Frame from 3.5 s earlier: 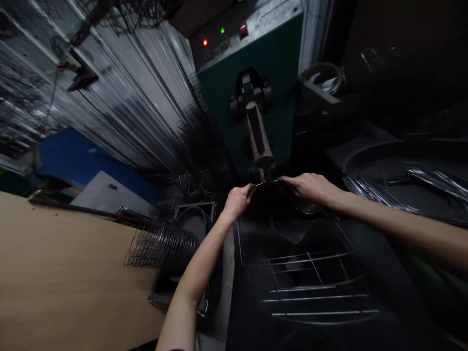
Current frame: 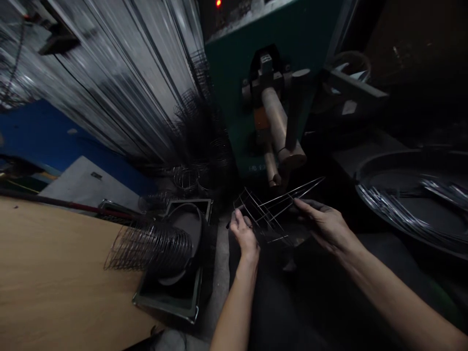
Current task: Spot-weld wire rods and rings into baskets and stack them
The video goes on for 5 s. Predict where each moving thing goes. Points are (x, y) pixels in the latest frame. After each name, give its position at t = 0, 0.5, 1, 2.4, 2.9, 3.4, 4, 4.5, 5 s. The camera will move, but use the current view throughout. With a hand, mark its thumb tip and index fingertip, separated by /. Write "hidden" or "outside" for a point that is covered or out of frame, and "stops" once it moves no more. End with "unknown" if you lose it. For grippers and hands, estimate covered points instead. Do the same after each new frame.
wire basket with arched handles: (269, 211) (266, 208) (264, 210) (277, 235) (273, 221) (266, 219) (261, 220) (261, 218) (262, 216)
left hand: (237, 208)/(243, 211) (235, 204)/(241, 206) (233, 202)/(239, 204) (249, 221)/(253, 226) (246, 217)/(250, 223) (237, 217)/(243, 221) (229, 215)/(238, 218) (231, 208)/(239, 212) (231, 205)/(237, 206)
right hand: (290, 199)/(294, 200) (287, 194)/(291, 195) (295, 198)/(299, 200) (449, 276)/(446, 277) unknown

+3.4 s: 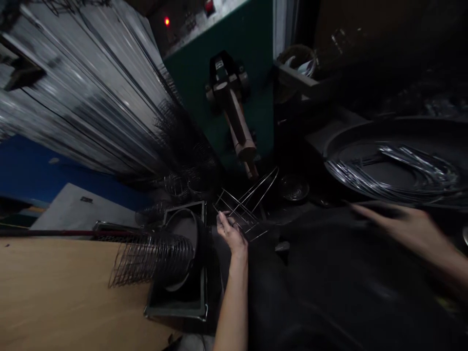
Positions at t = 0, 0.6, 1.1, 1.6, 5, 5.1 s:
round wire basket frame: hidden hidden hidden hidden (206, 220) (254, 225)
left hand: (220, 211)/(228, 214) (213, 211)/(224, 212) (213, 204)/(223, 207) (213, 202)/(221, 202) (173, 217)/(182, 214) (234, 208)/(237, 208)

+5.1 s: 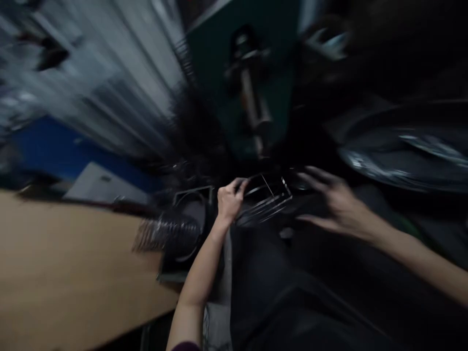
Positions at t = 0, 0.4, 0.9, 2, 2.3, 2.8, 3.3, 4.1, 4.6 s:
round wire basket frame: (263, 199) (277, 214) (281, 225) (304, 226) (296, 213) (288, 202) (281, 181) (279, 175) (281, 176)
curved wire rod: hidden hidden hidden (298, 174) (286, 165) (279, 155) (271, 157) hidden hidden
left hand: (245, 183)/(248, 184) (278, 217)/(261, 186) (280, 224)/(269, 197) (294, 236)/(282, 201) (285, 207)/(265, 181) (280, 198)/(260, 176) (272, 180)/(249, 158) (267, 176)/(245, 149) (266, 172)/(245, 146)
right hand: (296, 216)/(293, 180) (323, 228)/(319, 193) unknown

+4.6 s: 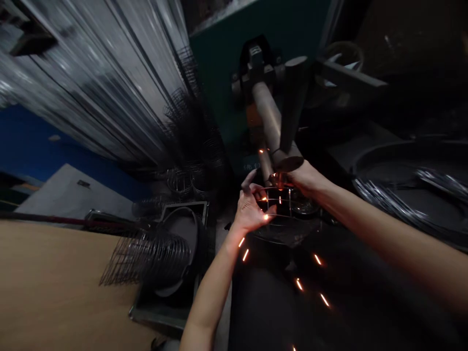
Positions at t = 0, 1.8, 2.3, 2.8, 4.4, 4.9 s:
round wire basket frame: (287, 203) (275, 207) (273, 209) (276, 207) (273, 209) (319, 260)
curved wire rod: hidden hidden (378, 197) (310, 155) (271, 194) hidden

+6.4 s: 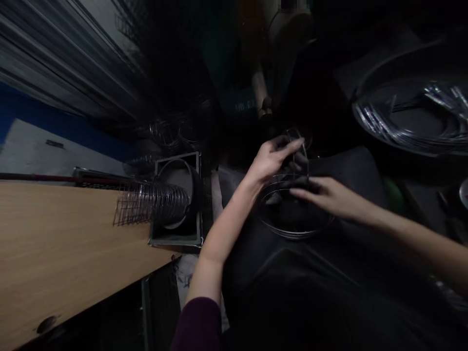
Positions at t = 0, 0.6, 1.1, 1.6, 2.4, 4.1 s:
round wire basket frame: (296, 207) (294, 195) (298, 199) (294, 198) (315, 170) (321, 163)
left hand: (303, 134)/(301, 144) (280, 208)/(282, 185) (286, 215)/(284, 192) (279, 137)/(278, 129) (299, 123)/(297, 128) (321, 127)/(321, 127)
right hand: (291, 188)/(282, 188) (281, 168)/(289, 171) (286, 161)/(290, 166) (296, 152)/(291, 160) (323, 151)/(318, 155) (341, 173)/(342, 181)

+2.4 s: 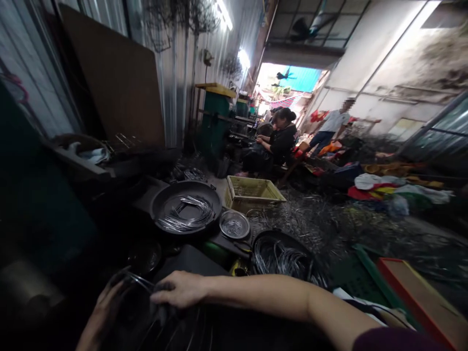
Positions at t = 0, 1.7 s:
round wire basket frame: (161, 317) (161, 304)
left hand: (118, 282)/(121, 283) (142, 268)/(144, 265)
right hand: (143, 314)/(145, 315) (173, 310)/(180, 315)

